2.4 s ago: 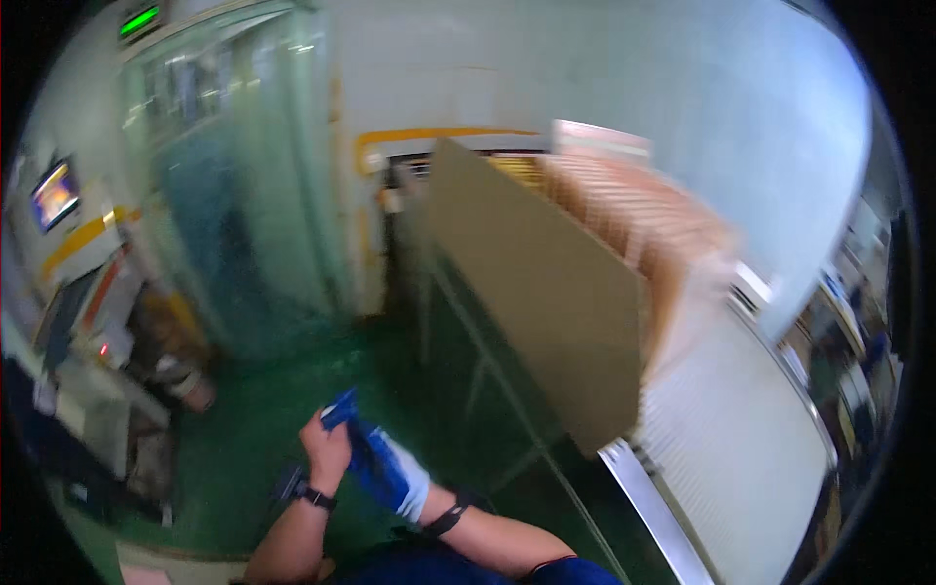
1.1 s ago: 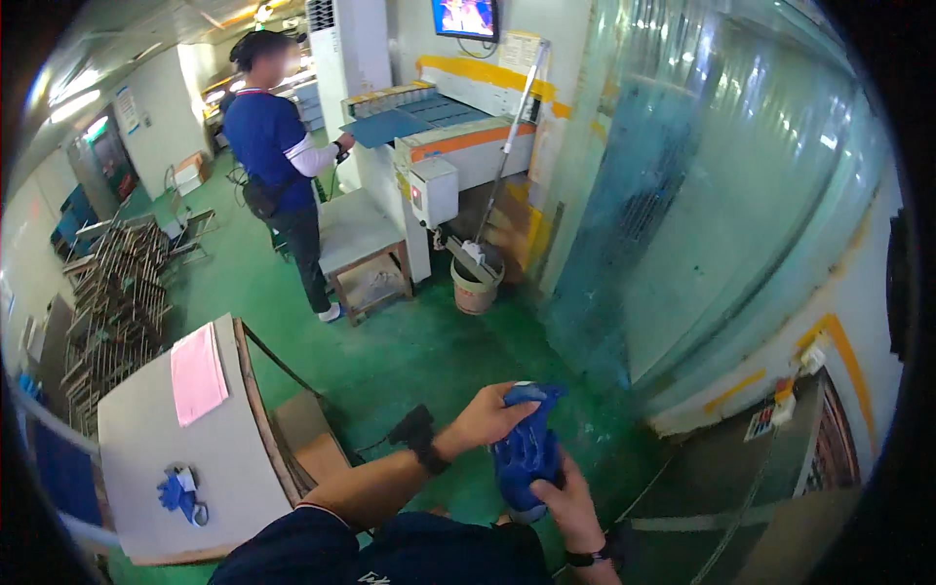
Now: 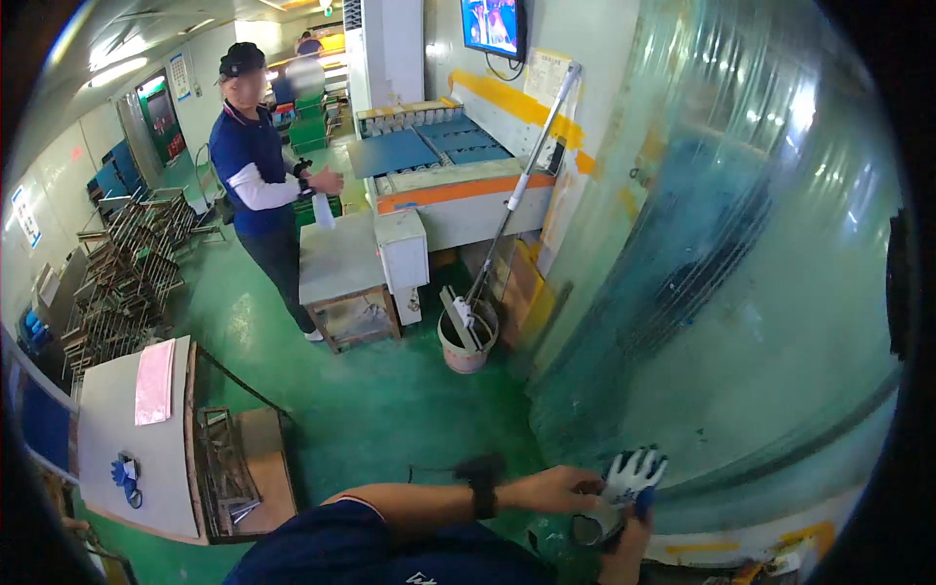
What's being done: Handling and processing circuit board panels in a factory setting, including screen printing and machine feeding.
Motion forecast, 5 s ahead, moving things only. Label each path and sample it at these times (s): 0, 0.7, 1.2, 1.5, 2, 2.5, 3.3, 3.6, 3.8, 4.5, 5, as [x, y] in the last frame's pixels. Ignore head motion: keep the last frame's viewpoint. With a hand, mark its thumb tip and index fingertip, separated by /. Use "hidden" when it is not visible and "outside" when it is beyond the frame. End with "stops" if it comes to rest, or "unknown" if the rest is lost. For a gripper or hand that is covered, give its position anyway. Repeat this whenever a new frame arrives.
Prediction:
blue and white work gloves: [622, 494] [712, 368] [610, 384] [549, 389] [462, 391] [453, 408] [572, 391] [632, 397] [661, 408] [708, 393] [764, 368]
white and pink sleeved documents: [155, 382] [155, 382] [155, 382] [155, 382] [204, 380] [267, 375] [447, 368] [566, 381] [589, 396] [622, 408] [648, 370]
clear plastic strip curtain: [717, 278] [717, 278] [717, 278] [717, 278] [717, 278] [717, 278] [717, 278] [717, 278] [717, 278] [717, 278] [695, 201]
pale door with chain: hidden hidden hidden hidden hidden hidden hidden hidden hidden [784, 323] [804, 305]
left hand: [597, 501]/[602, 485] [683, 395]/[680, 390] [494, 381]/[486, 384] [299, 373]/[304, 379] [186, 404]/[180, 412] [234, 376]/[244, 377] [428, 370]/[436, 365] [548, 373]/[554, 364] [580, 385]/[583, 377] [624, 379]/[638, 373] [641, 361]/[655, 356]
right hand: [629, 504]/[636, 487] [699, 382]/[692, 380] [581, 427]/[579, 427] [528, 437]/[530, 436] [473, 396]/[481, 393] [464, 411]/[461, 407] [576, 396]/[571, 393] [614, 405]/[610, 401] [652, 416]/[644, 412] [716, 403]/[716, 401] [759, 370]/[761, 376]

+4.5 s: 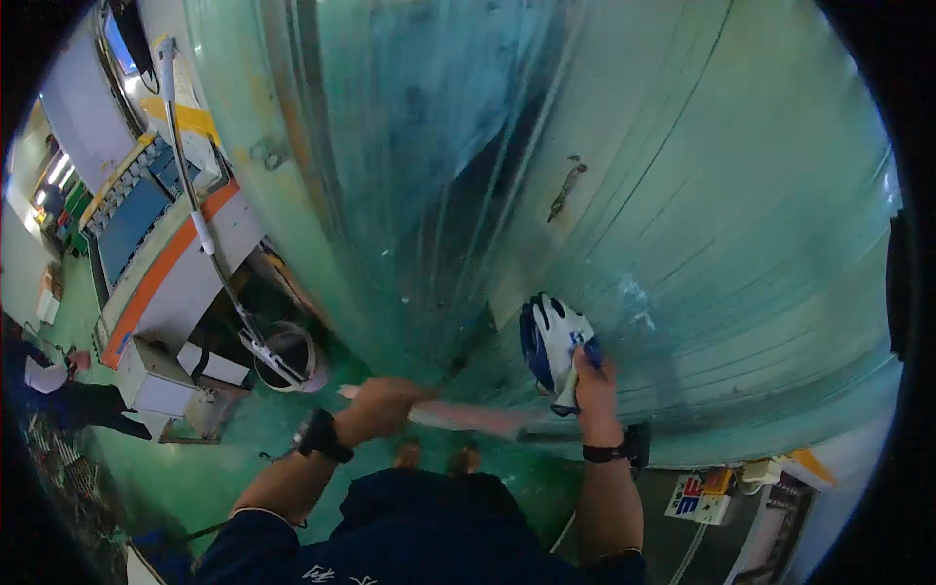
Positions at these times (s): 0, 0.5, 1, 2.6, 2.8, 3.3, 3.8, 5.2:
blue and white work gloves: [556, 348] [632, 260] [668, 252] [672, 218] [660, 222] [640, 283] hidden [662, 94]
white and pink sleeved documents: [446, 415] [465, 327] [432, 249] [614, 114] [637, 118] [653, 125] [655, 104] [649, 64]
clear plastic strip curtain: [512, 205] [363, 138] [281, 134] hidden hidden hidden hidden hidden
pale door with chain: [643, 205] [670, 164] [665, 159] [756, 182] [759, 212] [736, 271] hidden hidden
left hand: [417, 406]/[432, 387] [441, 344]/[459, 326] [389, 276]/[397, 259] [585, 109]/[583, 117] [609, 119]/[608, 122] [632, 119]/[628, 126] [632, 105]/[633, 108] [635, 67]/[635, 68]
right hand: [574, 360]/[574, 351] [626, 271]/[632, 269] [687, 258]/[683, 257] [668, 219]/[678, 226] [660, 226]/[663, 232] [638, 278]/[639, 287] [655, 214]/[655, 222] [660, 94]/[660, 93]

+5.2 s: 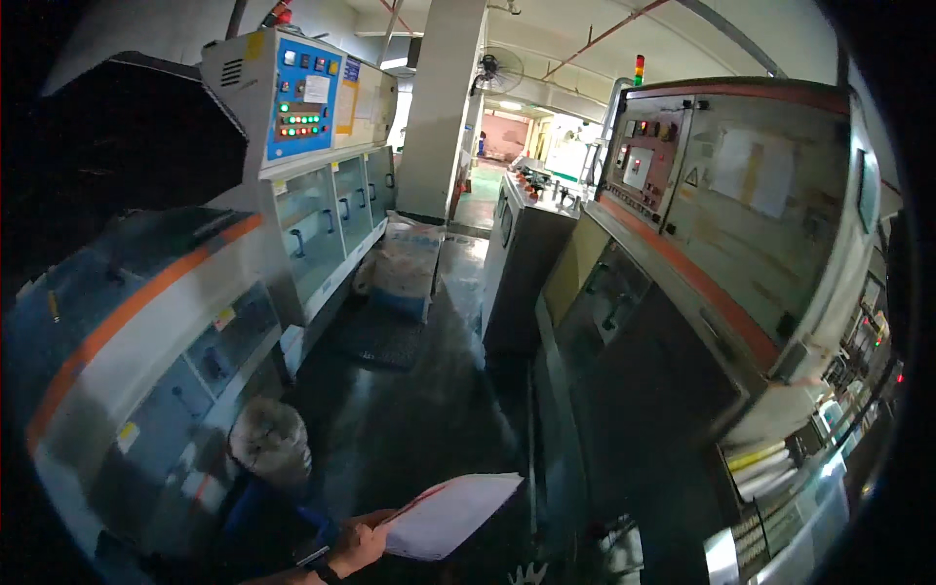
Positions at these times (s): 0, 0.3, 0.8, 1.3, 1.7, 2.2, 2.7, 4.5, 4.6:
blue and white work gloves: [528, 575] [524, 453] [475, 302] [469, 283] [463, 247] [468, 230] [464, 216] [466, 168] [464, 167]
white and pink sleeved documents: [446, 515] [460, 395] [428, 299] [422, 276] [395, 288] hidden hidden [464, 198] [465, 196]
left hand: [384, 524]/[388, 517] [417, 402]/[422, 402] [404, 309]/[403, 307] [405, 273]/[403, 273] [382, 286]/[379, 286] [423, 233]/[421, 234] [427, 230]/[424, 232] [463, 196]/[461, 198] [464, 194]/[462, 196]
right hand: outside/[520, 569] [524, 464]/[521, 459] [475, 302]/[474, 298] [471, 279]/[469, 282] [466, 243]/[466, 248] [471, 227]/[469, 230] [467, 213]/[465, 215] [467, 166]/[465, 168] [465, 165]/[464, 167]

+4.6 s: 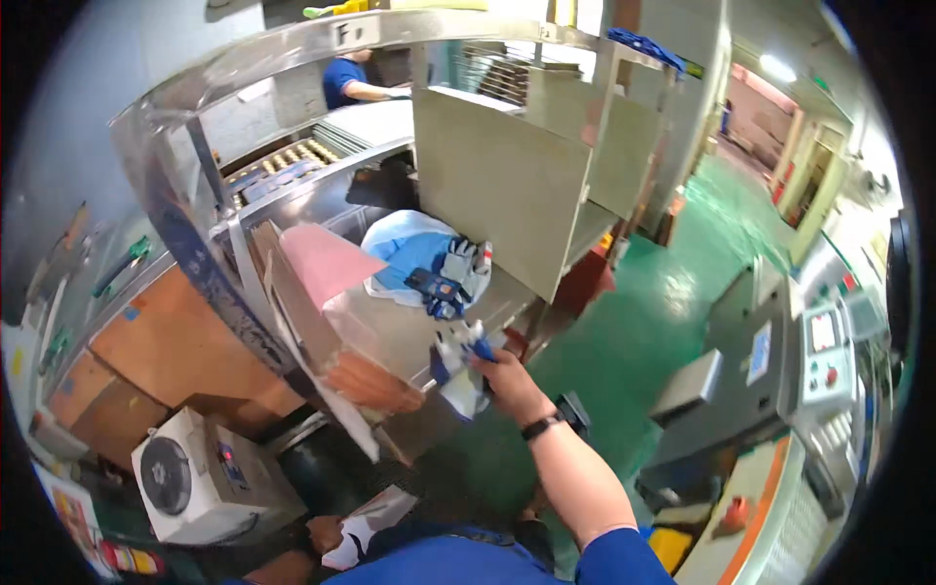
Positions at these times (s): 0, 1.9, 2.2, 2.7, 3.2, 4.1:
white and pink sleeved documents: [371, 524] [527, 102] [447, 101] [417, 108] [403, 106] [408, 111]
left hand: [341, 529]/[342, 523] [494, 125]/[486, 126] [428, 122]/[422, 120] [398, 122]/[394, 121] stops
right hand: [471, 361]/[465, 357] [646, 216]/[640, 218] [631, 257]/[625, 261] [604, 233]/[600, 233] [589, 222]/[586, 222] [589, 225]/[587, 224]

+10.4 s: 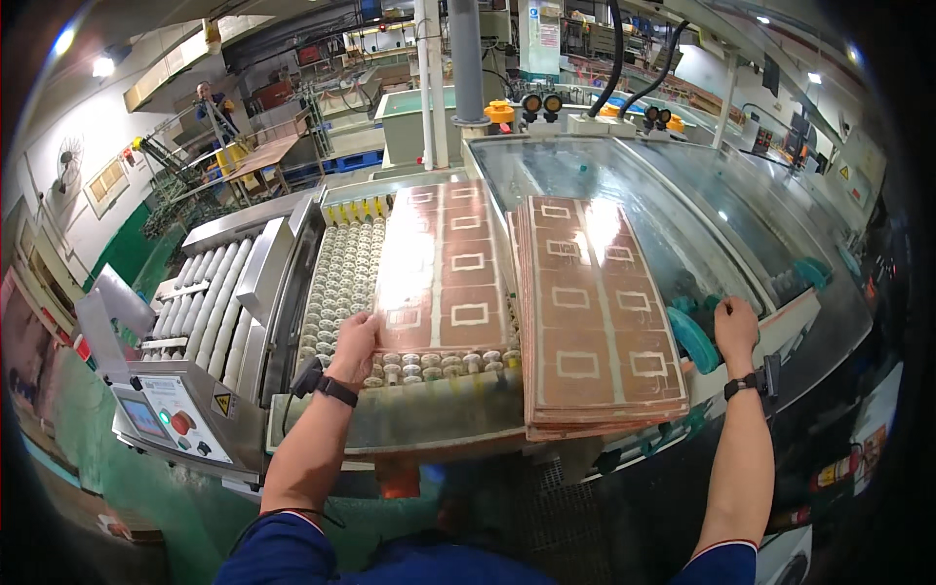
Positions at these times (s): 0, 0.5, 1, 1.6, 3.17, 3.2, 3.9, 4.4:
copper circuit board panel: [440, 266] [461, 288] [470, 283] [481, 276] stops
copper circuit board panel: [601, 303] [601, 303] [601, 303] [600, 302] [407, 282] [407, 282] [419, 280] [431, 277]
left hand: [380, 320]/[386, 321] [423, 339]/[413, 346] [455, 353]/[439, 322] [529, 361]/[514, 334] [379, 348]/[365, 333] [387, 347]/[372, 330] [482, 350]/[479, 326] [511, 340]/[504, 320]

